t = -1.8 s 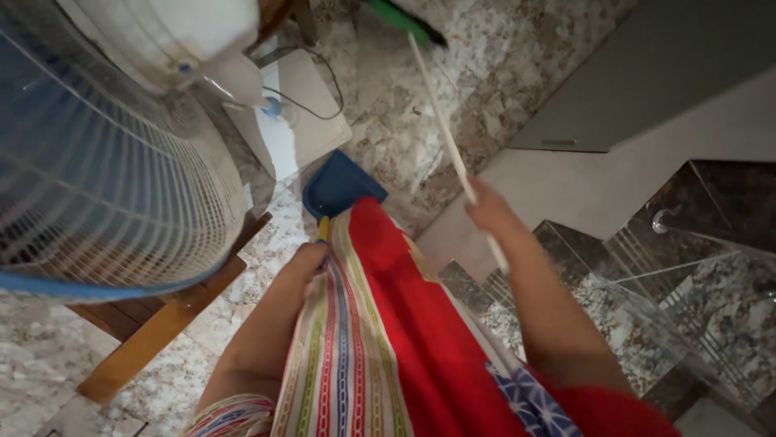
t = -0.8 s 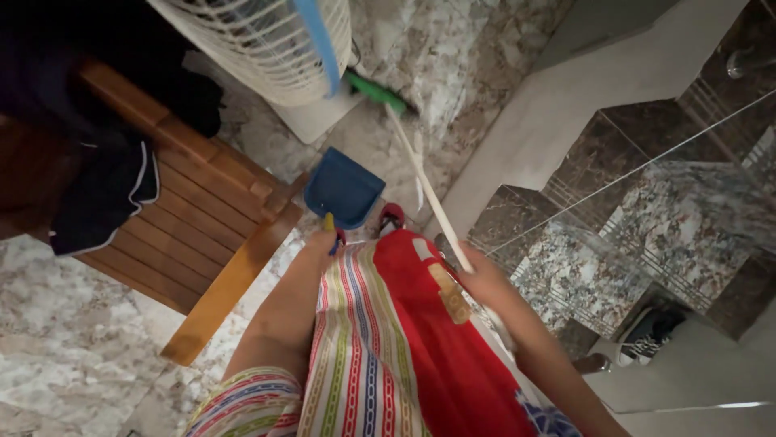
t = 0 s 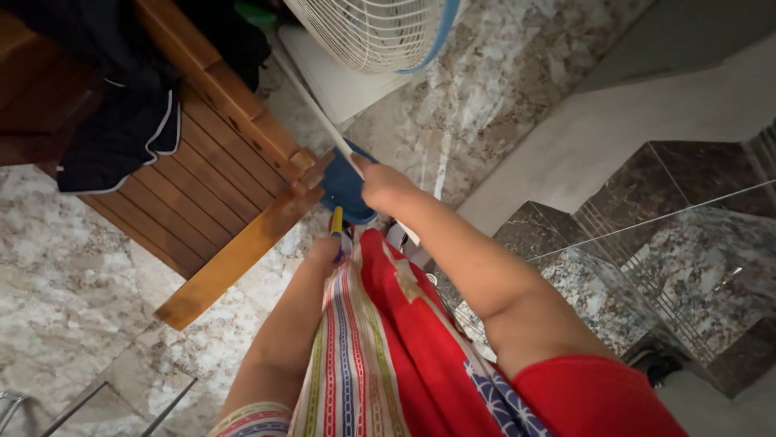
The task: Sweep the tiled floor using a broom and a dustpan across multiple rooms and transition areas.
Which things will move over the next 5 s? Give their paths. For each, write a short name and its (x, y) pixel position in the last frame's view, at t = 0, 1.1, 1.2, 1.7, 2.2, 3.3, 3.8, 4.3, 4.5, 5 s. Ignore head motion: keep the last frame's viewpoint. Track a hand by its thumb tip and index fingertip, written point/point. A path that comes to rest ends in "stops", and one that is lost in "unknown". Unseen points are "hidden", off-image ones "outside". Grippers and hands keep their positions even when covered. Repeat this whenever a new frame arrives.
broom with white handle and green head: (312, 107) (404, 163) (415, 151) (547, 136) (443, 181) (465, 205) (378, 278) (454, 253) (393, 281) (402, 281)
blue dustpan with yellow handle: (344, 192) (358, 183) (356, 190) (357, 188) (359, 187) (361, 194) (327, 248) (295, 262) (291, 264) (278, 269)
left hand: (338, 244)/(342, 244) (343, 239)/(346, 241) (343, 239)/(345, 242) (343, 240)/(345, 247) (341, 241)/(344, 245) (334, 247)/(337, 251) (298, 295)/(298, 300) (260, 314)/(260, 320) (257, 313)/(257, 319) (247, 316)/(247, 322)
right hand: (371, 187)/(354, 157) (477, 206)/(489, 218) (520, 235)/(500, 205) (598, 223)/(598, 190) (451, 280)/(453, 247) (446, 277)/(459, 254) (410, 368)/(402, 367) (443, 335)/(453, 310) (392, 388)/(402, 365) (401, 368)/(413, 340)

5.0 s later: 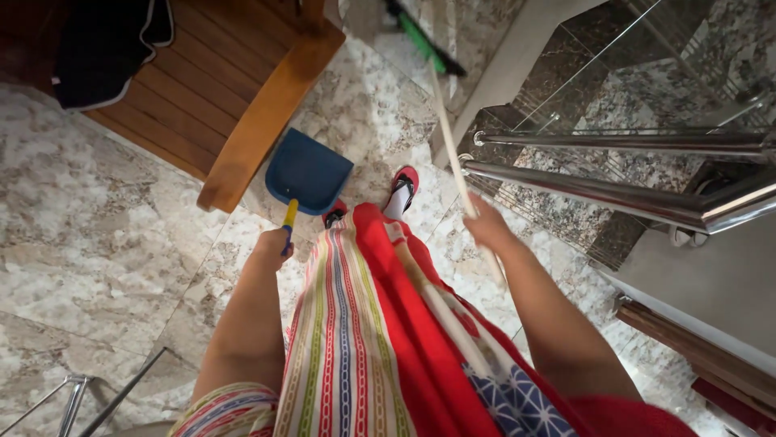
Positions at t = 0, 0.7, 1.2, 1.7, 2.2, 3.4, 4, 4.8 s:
broom with white handle and green head: (445, 127) (455, 174) (439, 195) (376, 233) (396, 211) (111, 261) (286, 176) outside
blue dustpan with yellow handle: (307, 175) (300, 182) (302, 188) (301, 241) (266, 275) (145, 303) (250, 241) (145, 54)
left hand: (288, 229)/(290, 237) (278, 240)/(282, 243) (292, 250)/(297, 256) (294, 299)/(295, 299) (279, 327)/(281, 325) (216, 328)/(222, 324) (362, 278)/(366, 276) (345, 167)/(353, 160)
right hand: (465, 219)/(470, 191) (478, 276)/(482, 246) (500, 291)/(496, 258) (441, 307)/(429, 279) (445, 282)/(440, 253) (295, 267)/(277, 238) (480, 180)/(437, 145) outside

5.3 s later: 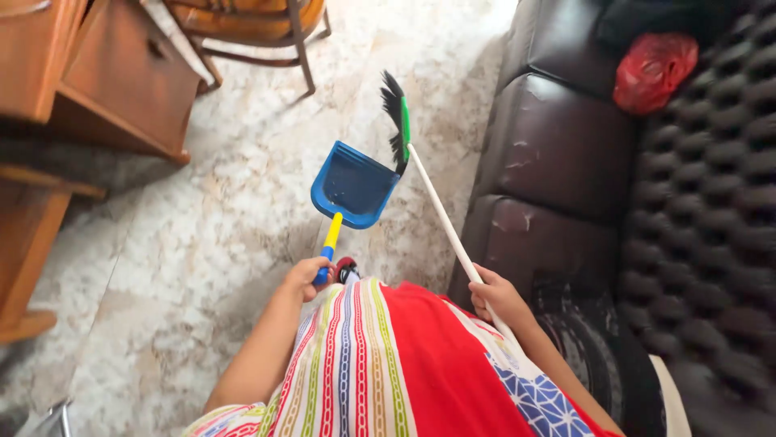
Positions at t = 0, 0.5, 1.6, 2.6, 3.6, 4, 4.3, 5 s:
broom with white handle and green head: (430, 189) (480, 57) outside outside outside outside outside outside
blue dustpan with yellow handle: (352, 188) (390, 64) outside outside outside outside outside outside
left hand: (332, 262)/(333, 266) (365, 125)/(367, 129) outside outside outside outside outside outside
right hand: (471, 284)/(465, 264) (514, 131)/(509, 127) outside outside outside outside outside outside

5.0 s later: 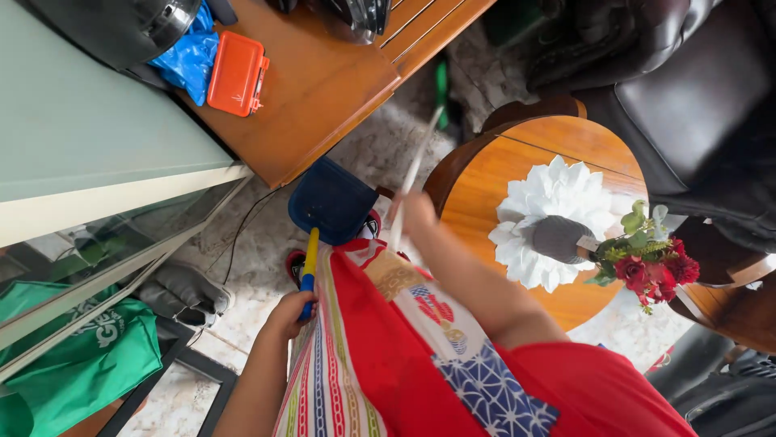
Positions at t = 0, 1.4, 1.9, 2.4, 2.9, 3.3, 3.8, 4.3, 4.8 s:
broom with white handle and green head: (420, 155) (355, 215) (372, 252) (366, 313) (369, 327) (330, 294) (255, 341) (316, 388) (323, 400)
blue dustpan with yellow handle: (330, 204) (279, 233) (273, 250) (278, 265) (293, 309) (305, 353) (282, 392) (267, 404) (283, 393)
left hand: (313, 296)/(313, 296) (265, 327)/(266, 329) (258, 324)/(258, 325) (269, 337)/(269, 338) (297, 389)/(299, 388) (310, 420)/(311, 419) outside outside outside
right hand: (406, 193)/(401, 196) (407, 303)/(404, 277) (417, 354)/(421, 331) (420, 386)/(423, 365) (429, 380)/(419, 361) (383, 362)/(377, 333) (326, 373)/(309, 353) outside/(386, 420) outside

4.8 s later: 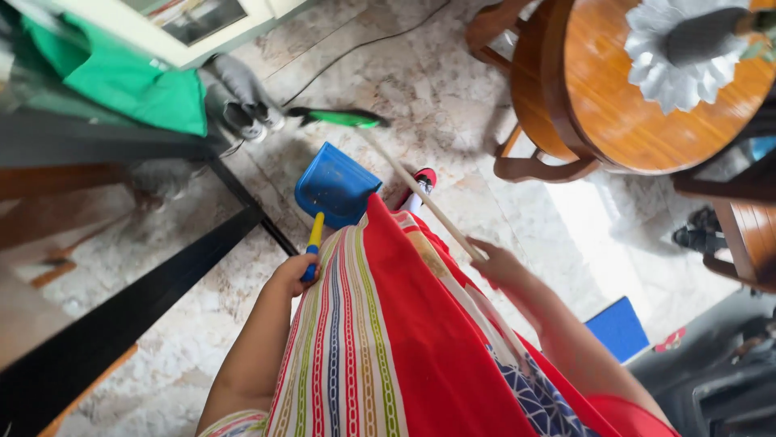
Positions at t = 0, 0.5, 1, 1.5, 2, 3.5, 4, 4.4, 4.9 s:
broom with white handle and green head: (396, 168) (494, 161) (529, 255) (617, 248) (587, 267) (744, 139) (720, 161) (710, 135) (674, 141)
blue dustpan with yellow handle: (335, 188) (367, 185) (411, 201) (488, 225) (512, 238) (625, 188) (644, 169) (649, 173) (645, 178)
left hand: (318, 259)/(317, 260) (336, 252)/(333, 254) (378, 264)/(377, 265) (436, 270)/(433, 273) (463, 267)/(459, 271) (596, 236)/(589, 236) (631, 228)/(626, 232) (641, 232)/(636, 235) (634, 234)/(631, 239)
right hand: (473, 264)/(468, 239) (481, 233)/(487, 217) (555, 360)/(542, 343) (602, 319)/(606, 303) (600, 381)/(596, 350) (775, 212)/(765, 191) outside (766, 248)/(760, 237) (699, 252)/(697, 235)

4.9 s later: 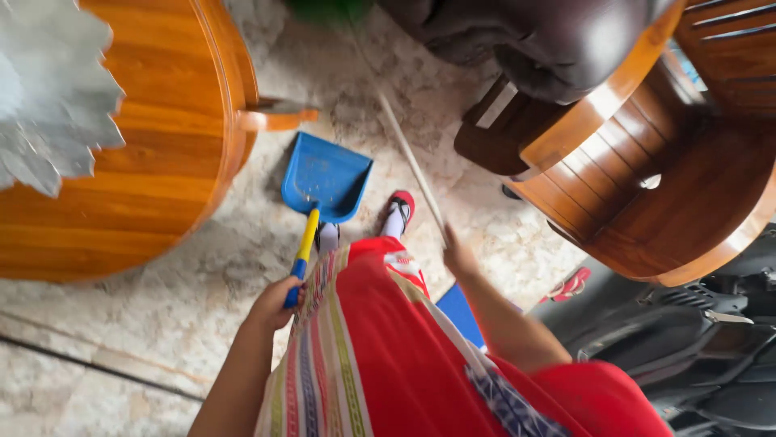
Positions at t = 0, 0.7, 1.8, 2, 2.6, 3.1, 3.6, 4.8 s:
broom with white handle and green head: (382, 97) (506, 166) (462, 290) (495, 251) (507, 368) (613, 345) (637, 335) (713, 271)
blue dustpan with yellow handle: (325, 181) (339, 178) (354, 205) (369, 213) (398, 272) (459, 288) (496, 277) (551, 268)
left hand: (299, 279)/(303, 282) (298, 261)/(298, 260) (295, 269)/(292, 264) (303, 266)/(300, 262) (344, 306)/(340, 301) (392, 326)/(386, 321) (423, 316)/(417, 316) (490, 312)/(484, 312)
right hand: (447, 250)/(449, 224) (493, 258)/(481, 266) (439, 429)/(439, 402) (462, 321)/(459, 309) outside (552, 400)/(565, 387) (587, 355)/(587, 350) (657, 333)/(666, 322)

